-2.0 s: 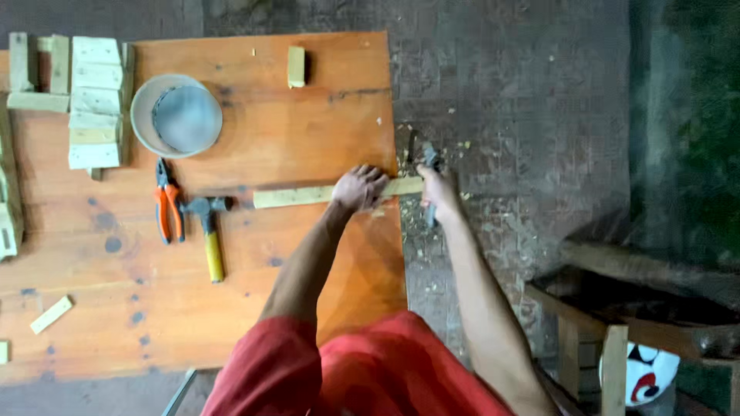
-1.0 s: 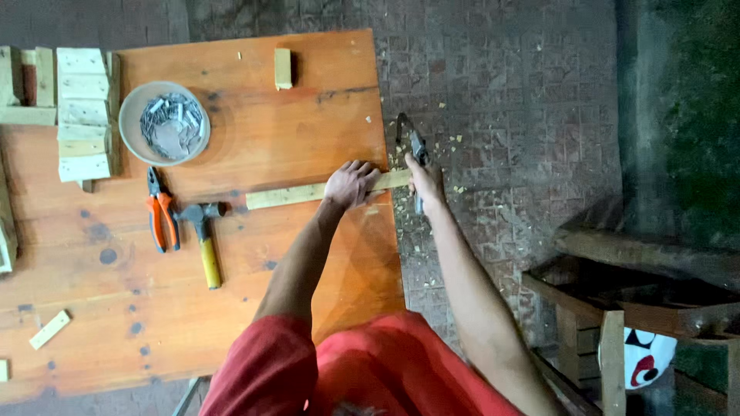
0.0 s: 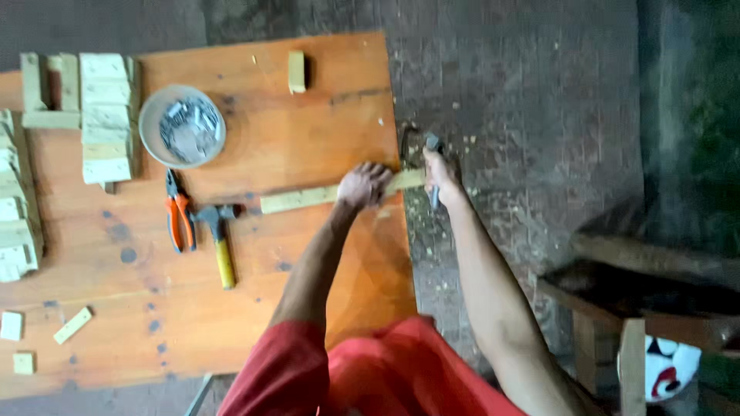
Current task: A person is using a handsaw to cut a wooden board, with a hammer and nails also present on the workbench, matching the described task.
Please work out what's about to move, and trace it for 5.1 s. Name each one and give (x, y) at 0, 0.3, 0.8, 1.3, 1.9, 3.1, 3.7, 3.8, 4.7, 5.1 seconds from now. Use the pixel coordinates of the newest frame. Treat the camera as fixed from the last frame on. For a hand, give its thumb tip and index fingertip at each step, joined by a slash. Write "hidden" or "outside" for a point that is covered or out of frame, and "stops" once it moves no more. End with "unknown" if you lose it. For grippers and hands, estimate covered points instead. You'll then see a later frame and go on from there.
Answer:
hacksaw with grey handle: (431, 150) (428, 159) (446, 183) (433, 173) (447, 165) (444, 185) (443, 170) (443, 200) (440, 164) (447, 202)
right hand: (426, 148)/(426, 166) (421, 173)/(423, 186) (436, 204)/(437, 234) (418, 207)/(421, 228) (432, 195)/(434, 215) (459, 231)/(441, 259) (457, 211)/(436, 238) (457, 251)/(439, 281) (431, 205)/(432, 229) (464, 254)/(446, 281)

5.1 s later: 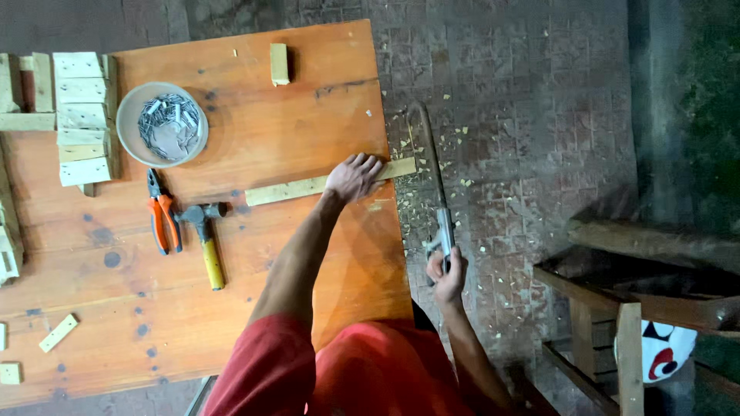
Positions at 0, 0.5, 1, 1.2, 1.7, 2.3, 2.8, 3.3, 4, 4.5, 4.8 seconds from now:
hacksaw with grey handle: (438, 194) (441, 191) (429, 177) (435, 190) (435, 206) (433, 204) (433, 198) (435, 162) (442, 185) (435, 153) (439, 194)
right hand: (456, 246)/(439, 275) (460, 237)/(441, 263) (440, 225)/(431, 258) (451, 241)/(438, 271) (447, 260)/(432, 290) (446, 260)/(430, 292) (445, 252)/(433, 283) (453, 187)/(435, 219) (462, 233)/(443, 263) (455, 188)/(437, 221) (457, 241)/(442, 275)

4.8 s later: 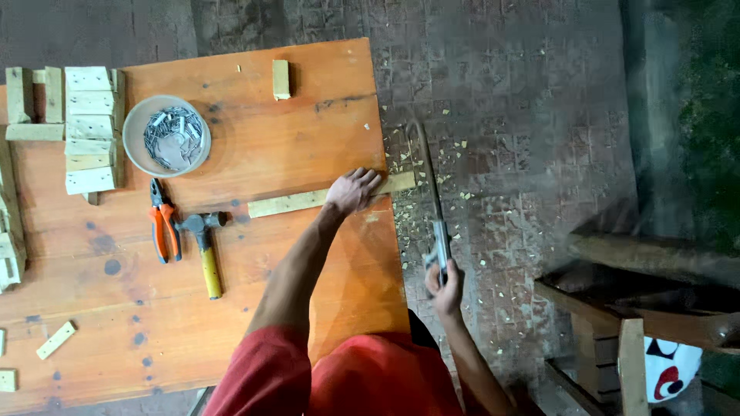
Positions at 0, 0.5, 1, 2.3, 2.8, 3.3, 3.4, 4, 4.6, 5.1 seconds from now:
hacksaw with grey handle: (434, 206) (433, 194) (437, 185) (433, 185) (431, 196) (435, 202) (428, 165) (423, 158) stops
right hand: (451, 252)/(436, 286) (449, 242)/(432, 272) (448, 229)/(436, 247) (449, 227)/(432, 254) (445, 243)/(434, 261) (452, 249)/(436, 275) (417, 215)/(419, 221) (433, 194)/(417, 217) (436, 203)/(422, 230) (434, 191)/(418, 218)

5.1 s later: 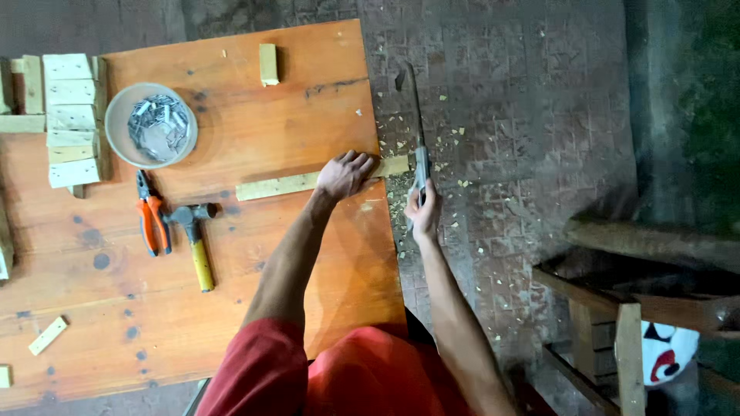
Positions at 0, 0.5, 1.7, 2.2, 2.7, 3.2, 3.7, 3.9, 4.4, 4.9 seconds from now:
hacksaw with grey handle: (419, 141) (416, 135) (421, 179) (422, 170) (410, 163) (439, 202) (438, 205) (441, 211) (406, 291) (368, 277)
long pale wooden strip: (323, 179) (321, 178) (319, 178) (319, 176) (319, 179) (321, 182) (321, 183) (319, 187) (306, 172) (294, 184)
left hand: (377, 181)/(370, 164) (375, 174)/(367, 162) (373, 177)/(365, 164) (372, 177)/(364, 164) (371, 181)/(367, 164) (370, 183)/(364, 161) (335, 196)/(323, 174) (328, 201)/(321, 178) (303, 184)/(293, 170) (291, 196)/(286, 175)
right hand: (429, 177)/(412, 204) (428, 169)/(413, 193) (436, 221)/(420, 254) (436, 218)/(420, 243) (425, 186)/(412, 204) (456, 233)/(444, 264) (459, 240)/(446, 273) (460, 247)/(447, 280) (412, 377)/(433, 385) (369, 359)/(389, 358)

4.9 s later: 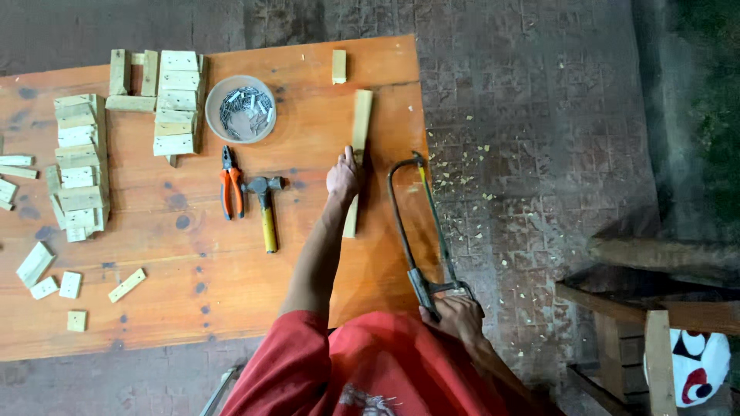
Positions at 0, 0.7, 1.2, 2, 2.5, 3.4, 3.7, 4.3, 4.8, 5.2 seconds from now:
hacksaw with grey handle: (422, 237) (425, 218) (462, 193) (474, 155) (475, 150) (466, 143) (468, 142) (471, 153) (468, 153) (450, 112)
long pale wooden strip: (356, 163) (360, 165) (369, 168) (368, 144) (370, 143) (372, 148) (371, 145) (372, 157) stops
left hand: (352, 173)/(350, 155) (362, 193)/(372, 172) (383, 182)/(382, 162) (387, 155)/(381, 136) (400, 149)/(396, 135) (408, 126)/(394, 130) (399, 125)/(396, 125) (400, 119)/(396, 137) stops
right hand: (422, 306)/(438, 310) (433, 276)/(447, 297) (476, 247)/(466, 273) (496, 198)/(476, 226) (494, 189)/(476, 216) (484, 183)/(467, 212) (488, 182)/(471, 211) (494, 192)/(477, 223) (486, 192)/(471, 224) (457, 143)/(447, 168)

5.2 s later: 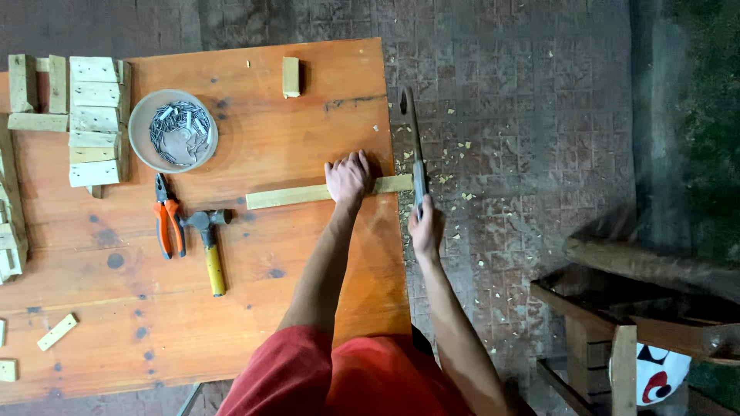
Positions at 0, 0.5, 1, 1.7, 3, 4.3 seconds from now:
hacksaw with grey handle: (416, 156) (431, 193) (438, 216) (427, 174) (423, 152) (434, 207)
right hand: (424, 194)/(412, 221) (445, 237)/(425, 264) (455, 269)/(438, 301) (422, 225)/(419, 240) (433, 179)/(417, 197) (452, 254)/(432, 291)

